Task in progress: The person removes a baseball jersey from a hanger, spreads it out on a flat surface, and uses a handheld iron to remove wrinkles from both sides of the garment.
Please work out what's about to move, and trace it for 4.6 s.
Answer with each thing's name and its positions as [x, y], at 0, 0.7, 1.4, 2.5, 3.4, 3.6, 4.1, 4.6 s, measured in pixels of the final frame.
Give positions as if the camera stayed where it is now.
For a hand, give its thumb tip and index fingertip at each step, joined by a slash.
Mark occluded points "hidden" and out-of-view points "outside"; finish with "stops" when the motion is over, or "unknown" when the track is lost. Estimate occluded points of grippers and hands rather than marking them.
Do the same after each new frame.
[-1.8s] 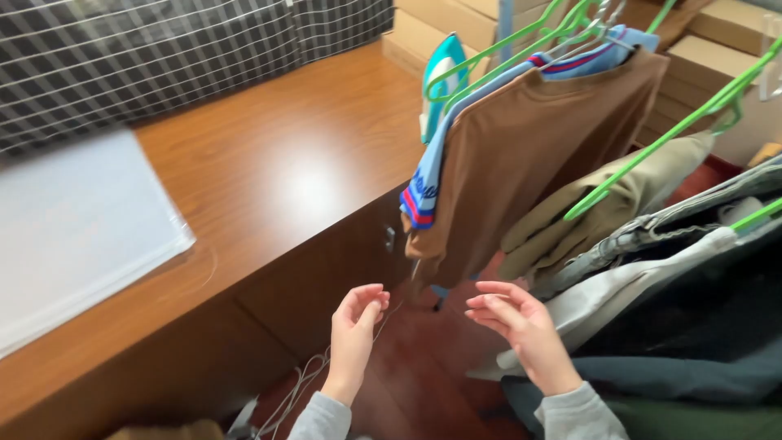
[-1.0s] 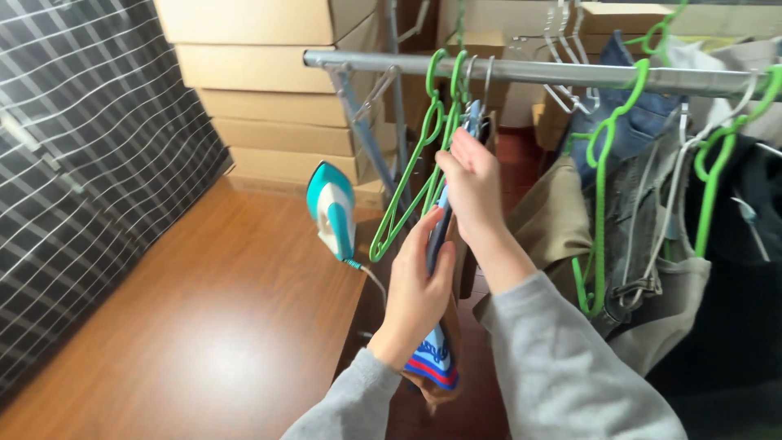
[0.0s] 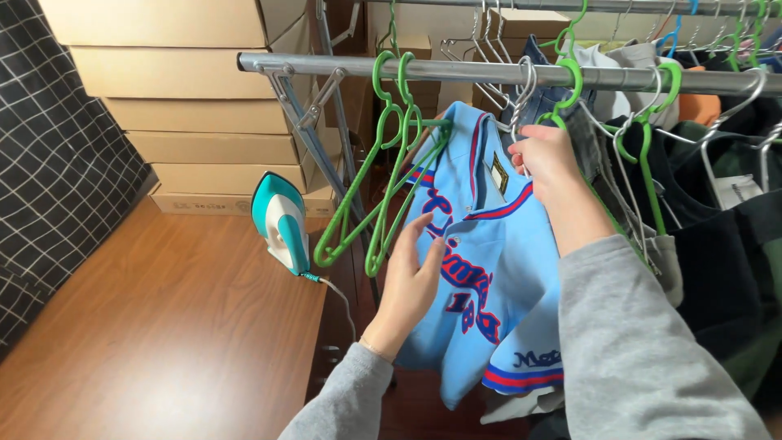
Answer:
light blue baseball jersey: [489, 257] [461, 340] [428, 354] [409, 345] outside outside outside outside
silver wire hanger: [516, 128] [469, 169] [468, 240] [486, 182] hidden hidden hidden hidden
left hand: [442, 241]/[432, 211] [502, 274]/[473, 278] [494, 327]/[451, 310] [388, 278]/[378, 270] outside outside outside outside
right hand: [516, 147]/[527, 132] [463, 184]/[472, 176] [451, 220]/[450, 226] [492, 145]/[502, 116] [399, 430]/outside [419, 425]/outside [408, 412]/[395, 419] [365, 335]/[348, 333]

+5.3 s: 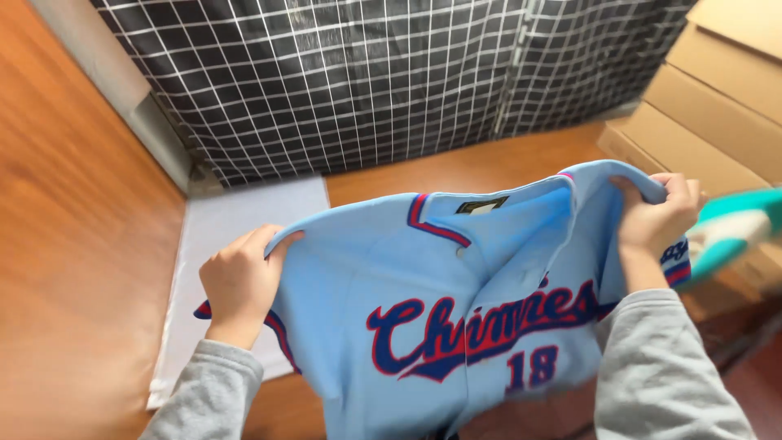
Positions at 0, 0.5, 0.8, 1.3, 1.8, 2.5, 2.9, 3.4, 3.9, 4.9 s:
light blue baseball jersey: [458, 312] [441, 251] [433, 265] [446, 279] [455, 283] [455, 283] [455, 283] [444, 277] [441, 274] [454, 251]
teal and white iron: [733, 230] [733, 230] [733, 230] [733, 230] [733, 230] [733, 230] [733, 230] [733, 230] [733, 230] [697, 282]
left hand: [298, 235]/[280, 244] [321, 154]/[304, 164] [346, 179]/[323, 156] [435, 223]/[418, 203] [424, 225]/[408, 207] [356, 250]/[334, 234] [409, 315]/[398, 281] [378, 321]/[382, 309] [353, 378]/[342, 364] [356, 309]/[357, 296]
right hand: [613, 172]/[646, 187] [519, 123]/[537, 117] [487, 149]/[497, 139] [525, 185]/[525, 181] [492, 231]/[495, 208] [515, 264]/[522, 246] [567, 323]/[580, 306] [638, 341]/[641, 336] [659, 334]/[652, 329] [720, 271]/[721, 283]

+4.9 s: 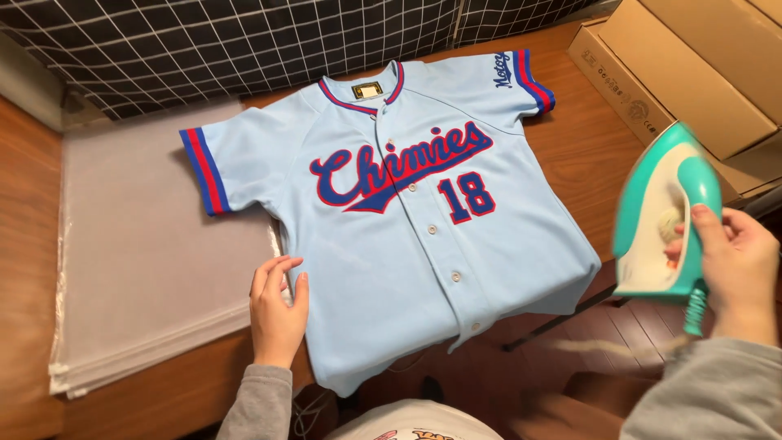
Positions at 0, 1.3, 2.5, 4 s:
teal and white iron: [666, 218] [249, 163] [364, 136] [339, 146]
left hand: [302, 278]/[302, 263] [222, 192]/[218, 159] [335, 107]/[333, 116] [358, 117]/[353, 131]
right hand: [695, 208]/[692, 219] [234, 133]/[246, 146] [408, 159]/[413, 149] [353, 167]/[363, 124]

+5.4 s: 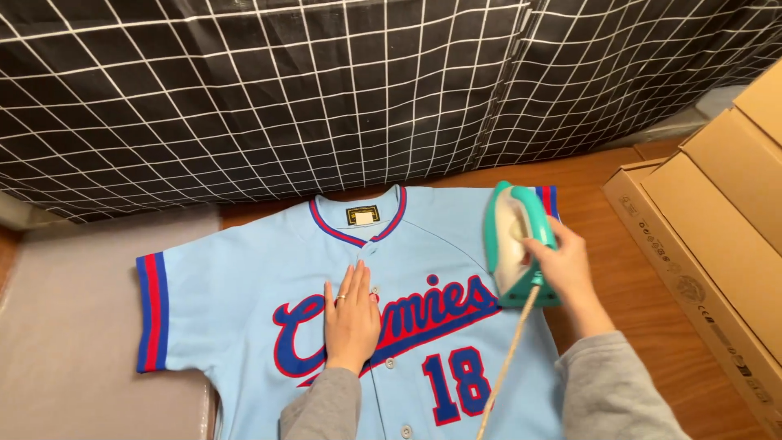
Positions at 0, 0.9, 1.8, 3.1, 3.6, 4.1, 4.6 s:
teal and white iron: [519, 244] [546, 244] [371, 258] outside [323, 420] [336, 417] outside
left hand: [372, 299]/[368, 269] [563, 224]/[534, 213] [388, 237]/[374, 239] [229, 363]/[235, 339] [222, 368]/[235, 340] [367, 418]/[367, 408] [278, 439]/outside
right hand: [524, 241]/[526, 227] [586, 276]/[570, 260] [570, 276]/[566, 260] outside [323, 425]/[338, 412] [426, 416]/[429, 399] [415, 429]/[427, 402]

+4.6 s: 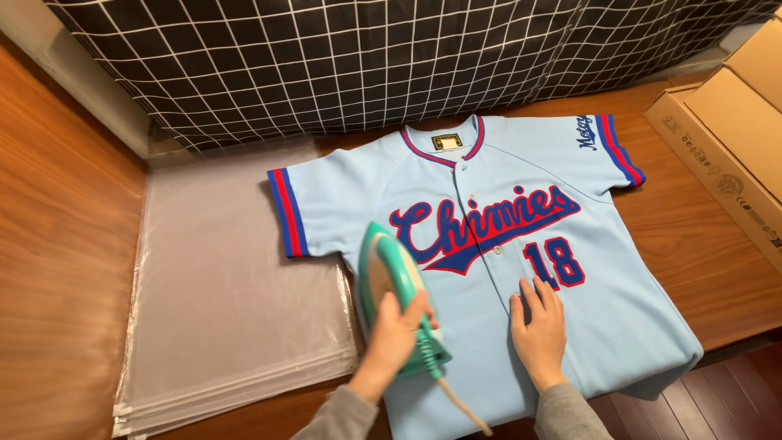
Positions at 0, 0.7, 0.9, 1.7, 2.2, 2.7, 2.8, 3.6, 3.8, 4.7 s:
teal and white iron: [398, 299] [528, 270] [538, 268] [628, 242] [626, 243] [530, 257] [519, 261] [419, 393] [413, 405] [498, 378]
left hand: [424, 294]/[419, 305] [506, 252]/[519, 258] [473, 254]/[466, 232] [467, 264]/[467, 236] [683, 259]/[656, 256] [580, 260]/[554, 259] [565, 267]/[535, 267] [372, 366]/[361, 331] [369, 367]/[362, 333] [501, 375]/[495, 357]
right hand: [516, 299]/[521, 282] [539, 287]/[529, 251] [544, 271]/[527, 254] [642, 246]/[631, 235] [699, 284]/[657, 279] [657, 279]/[640, 277] [633, 275]/[632, 269] [431, 397]/[433, 380] [414, 416]/[415, 400] [545, 349]/[531, 325]

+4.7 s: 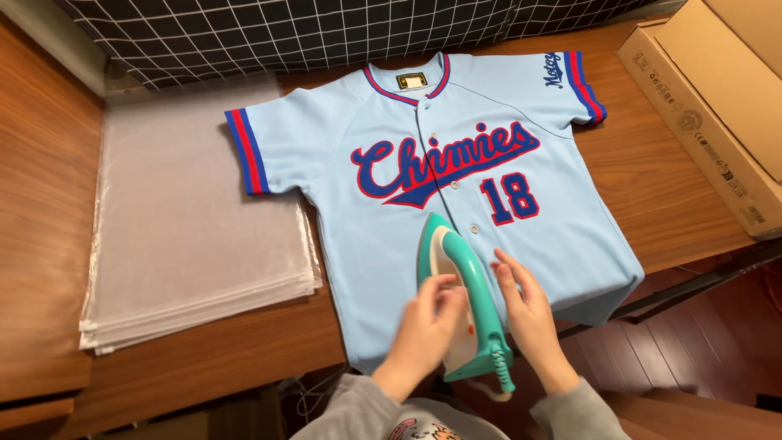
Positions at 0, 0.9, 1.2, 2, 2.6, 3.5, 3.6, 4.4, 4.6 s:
teal and white iron: [459, 297] [446, 318] [566, 297] [633, 266] [631, 263] [570, 293] [568, 292] [710, 186] [728, 165]
left hand: [460, 293]/[458, 281] [456, 301]/[456, 333] [492, 265]/[497, 277] [473, 265]/[448, 275] [678, 285]/[643, 266] [615, 307]/[580, 297] [612, 306]/[579, 298] [399, 252]/[376, 234] [389, 263]/[370, 239]
right hand: [503, 268]/[494, 252] [500, 324]/[471, 302] [553, 306]/[541, 272] [627, 273]/[638, 244] [718, 247]/[655, 234] [598, 258]/[594, 258] [610, 253]/[600, 256] [697, 220]/[705, 198] [683, 208]/[707, 200]

